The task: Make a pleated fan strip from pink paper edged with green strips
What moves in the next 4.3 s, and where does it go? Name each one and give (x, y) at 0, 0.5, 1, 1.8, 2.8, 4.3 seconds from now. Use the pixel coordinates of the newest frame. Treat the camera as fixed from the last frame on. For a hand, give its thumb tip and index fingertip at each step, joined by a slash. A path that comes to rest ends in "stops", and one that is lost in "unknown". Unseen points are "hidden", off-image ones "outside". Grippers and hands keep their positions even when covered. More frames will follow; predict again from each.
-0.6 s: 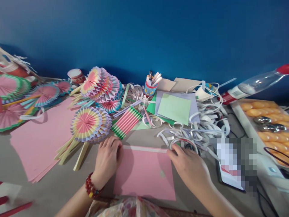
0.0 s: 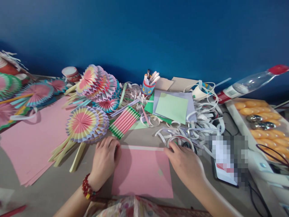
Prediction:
left hand: (118, 146)/(119, 148) (118, 146)/(119, 148) (118, 146)/(119, 148) (116, 157)/(124, 149) (153, 166)/(159, 159) (156, 166)/(159, 158)

